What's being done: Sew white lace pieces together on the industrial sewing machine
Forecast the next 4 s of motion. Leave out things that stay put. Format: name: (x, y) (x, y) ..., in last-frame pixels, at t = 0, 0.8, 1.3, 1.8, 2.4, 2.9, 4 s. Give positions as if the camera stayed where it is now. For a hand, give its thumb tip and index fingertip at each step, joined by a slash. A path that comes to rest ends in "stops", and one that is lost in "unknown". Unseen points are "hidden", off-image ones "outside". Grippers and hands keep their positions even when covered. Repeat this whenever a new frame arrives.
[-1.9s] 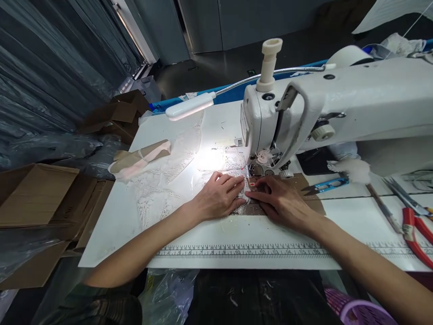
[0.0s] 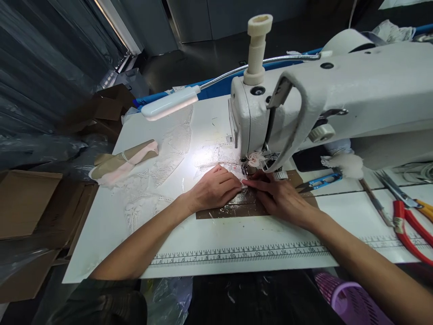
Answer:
right hand: (258, 191)/(243, 183) (257, 199)/(242, 196) (257, 199)/(243, 197) (259, 198)/(242, 193) (259, 198)/(244, 195) (259, 197)/(244, 197) (256, 205)/(242, 203)

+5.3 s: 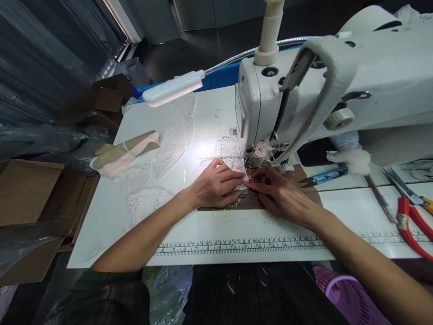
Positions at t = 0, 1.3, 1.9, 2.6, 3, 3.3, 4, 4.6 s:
white lace piece: (231, 162) (229, 157) (227, 155) (228, 155) (228, 155) (228, 153) stops
left hand: (241, 192)/(245, 187) (241, 183)/(245, 173) (241, 184)/(244, 173) (244, 185)/(246, 172) (244, 184)/(246, 171) (242, 184)/(245, 172) (242, 184)/(247, 175) (241, 178)/(244, 167)
right hand: (259, 194)/(242, 186) (261, 189)/(245, 183) (259, 189)/(244, 186) (261, 189)/(243, 184) (260, 189)/(244, 184) (260, 189)/(243, 184) (259, 188)/(244, 182) (261, 183)/(248, 172)

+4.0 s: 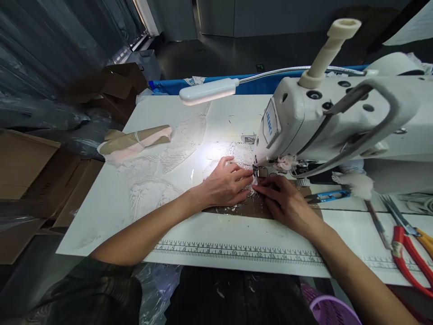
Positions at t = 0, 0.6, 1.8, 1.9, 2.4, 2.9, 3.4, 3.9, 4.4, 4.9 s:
left hand: (251, 191)/(255, 183) (250, 185)/(252, 175) (249, 174)/(249, 175) (249, 174)/(250, 175) (249, 189)/(252, 189) (246, 176)/(251, 180) (252, 182)/(255, 184) stops
right hand: (266, 198)/(251, 189) (268, 193)/(256, 180) (270, 193)/(257, 181) (268, 193)/(256, 183) (266, 201)/(252, 191) (260, 194)/(255, 189) (260, 185)/(258, 179) (259, 182)/(259, 180) (258, 188)/(257, 178) (260, 182)/(258, 180)

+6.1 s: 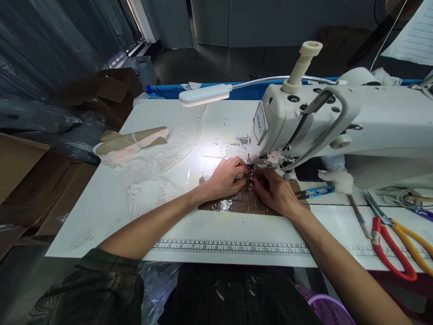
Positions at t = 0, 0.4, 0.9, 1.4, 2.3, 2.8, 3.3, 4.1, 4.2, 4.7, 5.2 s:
blue thread snips: (315, 191) (315, 191) (315, 191) (315, 191) (315, 191) (315, 191) (315, 191) (315, 191) (315, 191) (307, 198) hidden
left hand: (246, 179)/(248, 181) (246, 179)/(247, 180) (246, 179)/(246, 180) (248, 182)/(248, 183) (246, 184)/(247, 184) (246, 182)/(246, 182) (244, 186)/(246, 186) (245, 186)/(244, 187) (245, 186)/(247, 186) (250, 180)/(247, 175) (247, 175)/(245, 161)
right hand: (255, 182)/(253, 174) (253, 181)/(251, 178) (254, 177)/(255, 175) (258, 184)/(252, 183) (263, 197)/(249, 185) (261, 194)/(247, 184) (264, 196)/(250, 187) (271, 190)/(256, 181) (290, 189)/(274, 179) (296, 198)/(293, 195) (259, 181)/(261, 181)

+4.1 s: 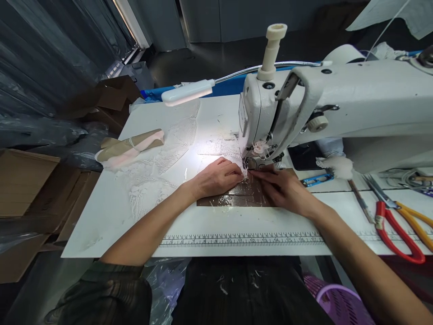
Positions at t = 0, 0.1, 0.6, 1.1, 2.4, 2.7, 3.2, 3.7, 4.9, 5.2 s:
white lace piece: (231, 153) (231, 152) (229, 150) (230, 156) (232, 157) (232, 162) (232, 155) stops
blue thread snips: (316, 180) (316, 180) (303, 187) hidden hidden hidden (297, 180) stops
left hand: (240, 180)/(240, 181) (241, 180)/(243, 180) (245, 173)/(242, 169) (242, 169)/(239, 155) (241, 174)/(242, 153) (234, 192)/(229, 182) (244, 169)/(244, 169) (240, 168)/(239, 171) (237, 173)/(242, 175) (240, 181)/(241, 180)
right hand: (266, 182)/(251, 174) (284, 179)/(268, 171) (292, 188)/(290, 185) (254, 174)/(258, 173) (247, 175)/(250, 173) (273, 183)/(276, 180) (261, 174)/(258, 169) (262, 175)/(257, 170) (254, 187)/(243, 179) (254, 187)/(243, 180)

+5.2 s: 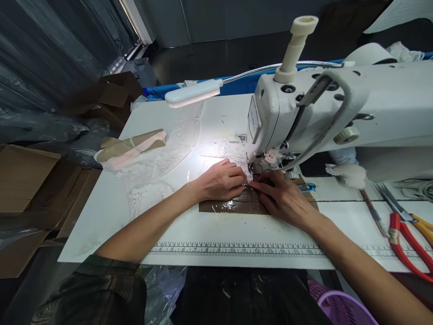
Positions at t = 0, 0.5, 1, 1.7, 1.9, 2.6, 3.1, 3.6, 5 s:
left hand: (246, 187)/(245, 186) (245, 183)/(246, 184) (244, 184)/(243, 187) (246, 185)/(245, 185) (246, 186)/(245, 186) (242, 198)/(249, 188) (242, 198)/(245, 188) (243, 196)/(244, 185) (241, 180)/(248, 177)
right hand: (260, 194)/(248, 186) (264, 186)/(251, 175) (264, 191)/(250, 183) (265, 187)/(250, 180) (261, 192)/(248, 184) (261, 194)/(249, 186) (259, 193)/(250, 184) (260, 189)/(250, 182) (278, 178)/(276, 178)

